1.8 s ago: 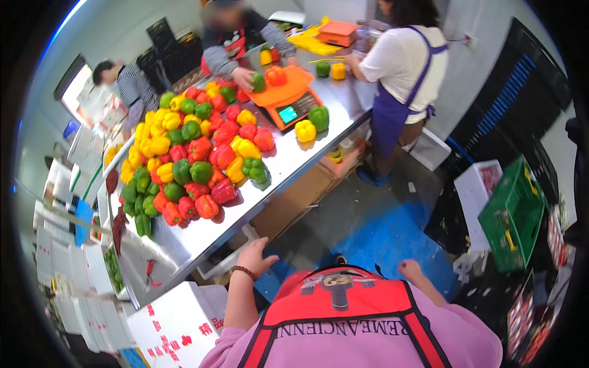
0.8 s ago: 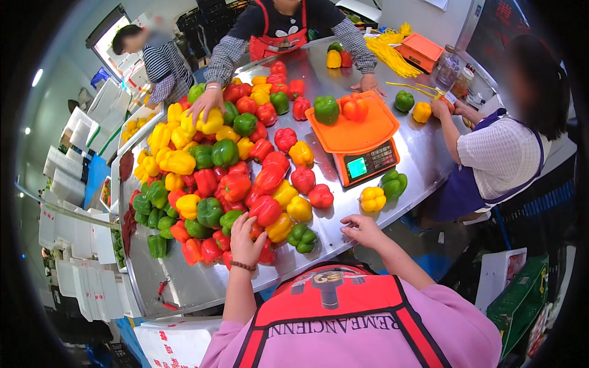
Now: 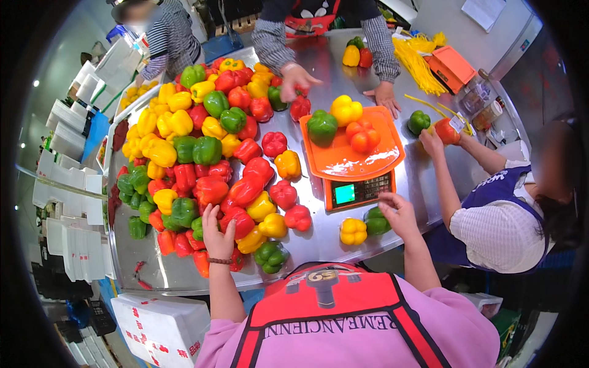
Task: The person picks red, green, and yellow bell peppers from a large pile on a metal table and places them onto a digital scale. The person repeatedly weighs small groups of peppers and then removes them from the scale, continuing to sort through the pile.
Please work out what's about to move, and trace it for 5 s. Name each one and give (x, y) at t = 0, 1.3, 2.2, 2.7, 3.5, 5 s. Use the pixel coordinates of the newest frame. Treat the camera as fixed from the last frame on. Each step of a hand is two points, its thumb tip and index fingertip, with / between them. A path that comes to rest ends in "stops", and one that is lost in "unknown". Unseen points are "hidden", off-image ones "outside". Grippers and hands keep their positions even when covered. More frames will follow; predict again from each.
orange digital scale: (353, 156) (353, 156) (353, 156) (348, 141) stops
lobed yellow bell pepper: (353, 231) (354, 230) (343, 123) stops
green bell pepper: (376, 221) (378, 220) (367, 107) stops
red bell pepper: (259, 171) (259, 171) (259, 171) (259, 171) (259, 171) (258, 155)
left hand: (232, 222)/(217, 206) (351, 252)/(352, 224) (333, 174)/(313, 132) (322, 164)/(306, 137) (194, 219)/(192, 218) (265, 170)/(247, 141)
right hand: (381, 204)/(381, 196) (373, 238)/(388, 206) (383, 149)/(407, 125) (384, 147)/(398, 142) (335, 207)/(336, 195) (301, 196)/(302, 176)

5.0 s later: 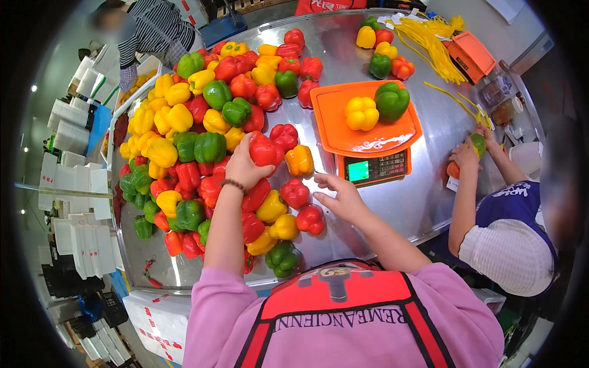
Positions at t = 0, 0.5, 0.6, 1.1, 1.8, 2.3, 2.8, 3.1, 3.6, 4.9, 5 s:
lobed yellow bell pepper: (362, 113) (362, 113) (362, 113) (362, 113) (362, 113) (339, 108) (248, 151) (254, 147) stops
red bell pepper: (265, 151) (383, 151) (394, 135) (386, 132) stops
yellow bell pepper: hidden hidden hidden hidden hidden hidden hidden (143, 119) (142, 126) (266, 180) (274, 182)
large golden-yellow bell pepper: (162, 152) (162, 152) (162, 152) (162, 152) (162, 152) (162, 152) (162, 152) (162, 152) (162, 152) (170, 121) (184, 113)
left hand: (273, 168)/(252, 135) (328, 199)/(303, 156) (320, 199)/(297, 162) (316, 230)/(305, 200) (297, 212)/(285, 184) (222, 220)/(200, 207) (160, 143)/(138, 141) (153, 123)/(129, 116) (149, 128)/(136, 127) (170, 129)/(156, 115) (182, 124)/(170, 106)
right hand: (314, 198)/(315, 175) (381, 165)/(399, 137) (387, 149)/(408, 127) (369, 228)/(373, 215) (346, 159)/(348, 137) (348, 120)/(335, 88) (255, 169)/(258, 136) (263, 167)/(266, 137) (261, 167)/(266, 138) (272, 200)/(276, 159) (279, 203)/(283, 162)

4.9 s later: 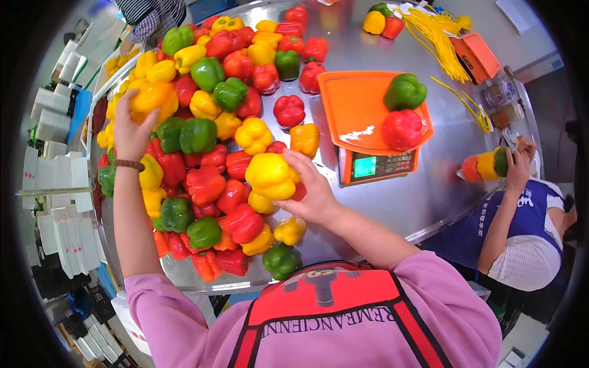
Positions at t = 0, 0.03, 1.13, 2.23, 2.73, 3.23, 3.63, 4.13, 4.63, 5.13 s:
yellow bell pepper: (271, 176) (282, 179) (362, 234) (440, 122) (434, 119) (434, 119) (434, 119) (434, 119) (434, 119) (424, 116)
large golden-yellow bell pepper: (154, 101) (170, 92) (371, 104) (334, 188) (330, 221) (332, 214) stops
left hand: (153, 111)/(138, 95) (169, 105)/(154, 84) (294, 160)/(283, 124) (345, 206)/(316, 168) (338, 231)/(319, 209) (341, 217)/(313, 197) (371, 165)/(341, 142) (345, 148)/(309, 125) (381, 171)/(343, 141) (394, 150)/(381, 112)
right hand: (277, 199)/(284, 152) (284, 203)/(293, 157) (359, 250)/(358, 220) (420, 129)/(443, 102) (415, 179)/(413, 173) (435, 168)/(433, 160) (443, 132)/(443, 120) (440, 122)/(450, 108) (439, 93)/(432, 85) (399, 84)/(382, 69)

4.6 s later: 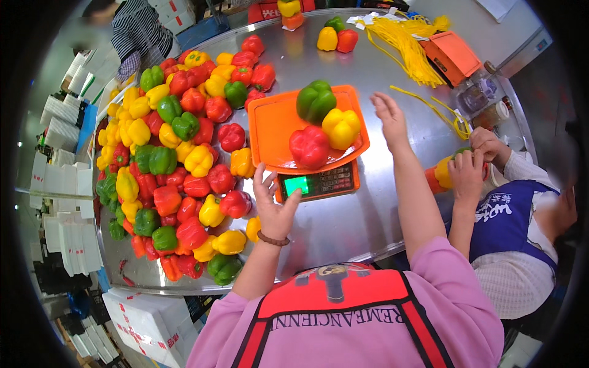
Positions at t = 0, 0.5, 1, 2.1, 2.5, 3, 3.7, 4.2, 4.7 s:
green bell pepper: (316, 101) (309, 105) (315, 109) (432, 144) stops
red bell pepper: (309, 146) (313, 147) (315, 149) (386, 202) (412, 167) stops
yellow bell pepper: (341, 128) (340, 129) (345, 137) (401, 211) (433, 181) stops
large golden-yellow bell pepper: (255, 229) (255, 229) (255, 229) (255, 229) (255, 229) (255, 225) (305, 145) stops
lobed green bell pepper: (224, 268) (224, 268) (224, 268) (224, 268) (224, 268) (228, 267) (252, 144) (271, 138) (271, 138)
left hand: (298, 191)/(259, 165) (321, 168)/(295, 132) (313, 173)/(296, 115) (376, 221)/(386, 181) (302, 252)/(296, 234) (243, 274)/(210, 263) (265, 164)/(233, 130) (219, 177)/(191, 151) (178, 199)/(162, 183)
right hand: (375, 101)/(372, 93) (318, 101)/(309, 88) (320, 113)/(315, 94) (409, 190)/(418, 175) (320, 244)/(315, 222) (269, 235)/(260, 199) (311, 155)/(325, 118) (332, 196)/(351, 167) (278, 222)/(278, 191)

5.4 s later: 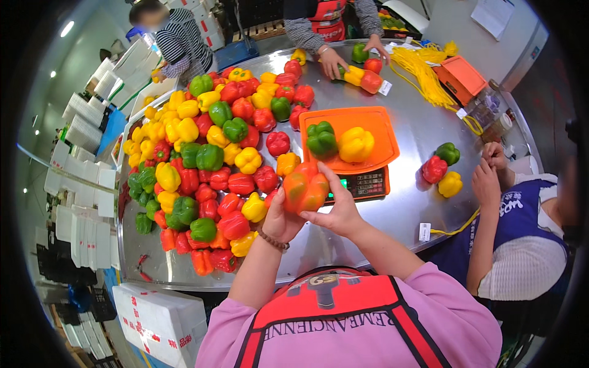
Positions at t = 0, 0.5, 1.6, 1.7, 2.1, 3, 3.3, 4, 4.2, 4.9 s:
lobed green bell pepper: (321, 139) (321, 139) (321, 139) (321, 139) (321, 139) (338, 126) (337, 126) (240, 171) (228, 184) (243, 186)
orange-red bell pepper with green patches: (306, 189) (374, 136) (366, 117) stops
dark green bell pepper: (184, 211) (184, 211) (184, 211) (184, 211) (184, 211) (184, 211) (184, 211) (190, 205) (185, 205) (301, 168)
left hand: (280, 186)/(300, 172) (303, 213)/(304, 193) (274, 247)/(262, 225) (274, 245)/(260, 223) (274, 241)/(256, 221) (261, 247)/(241, 230) (251, 239)/(229, 225) (200, 213)/(176, 203) (193, 212)/(171, 203) (257, 208)/(255, 204)
right hand: (303, 216)/(322, 164) (359, 154)/(387, 127) (340, 233)/(340, 223) (338, 233)/(338, 223) (354, 191)/(361, 175) (343, 140)/(350, 105) (339, 137)/(341, 102) (242, 185)/(236, 153) (232, 196)/(228, 167) (299, 183)/(302, 152)

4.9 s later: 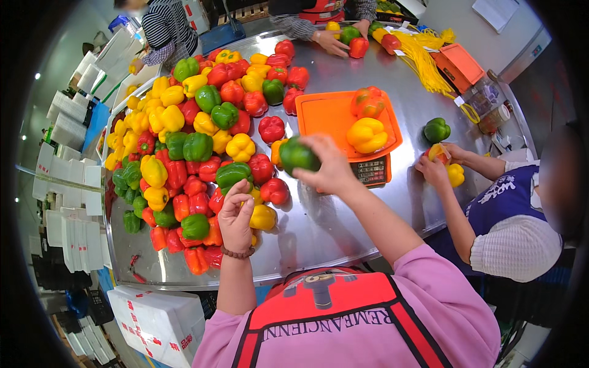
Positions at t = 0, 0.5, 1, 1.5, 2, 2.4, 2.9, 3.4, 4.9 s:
large golden-yellow bell pepper: (366, 135) (366, 135) (366, 135) (371, 133) (364, 127) (364, 127) (364, 127) (364, 127) (414, 118)
orange-red bell pepper with green patches: (367, 103) (367, 103) (367, 103) (367, 103) (367, 103) (367, 103) (379, 84) (394, 89) (409, 99)
dark green bell pepper: (299, 156) (329, 113) stops
left hand: (253, 203)/(251, 199) (270, 230)/(262, 218) (278, 235)/(265, 213) (314, 189)/(298, 159) (316, 148)/(289, 125) (309, 149)/(284, 129) (328, 137)/(311, 115) (306, 174)/(283, 156) (301, 199)/(282, 182)
right hand: (298, 174)/(302, 140) (312, 221)/(309, 200) (337, 227)/(331, 215) (369, 152)/(386, 128) (407, 144)/(416, 129) (385, 117)/(390, 98) (379, 97)/(391, 76) (381, 91)/(395, 70) (408, 116)/(424, 112)

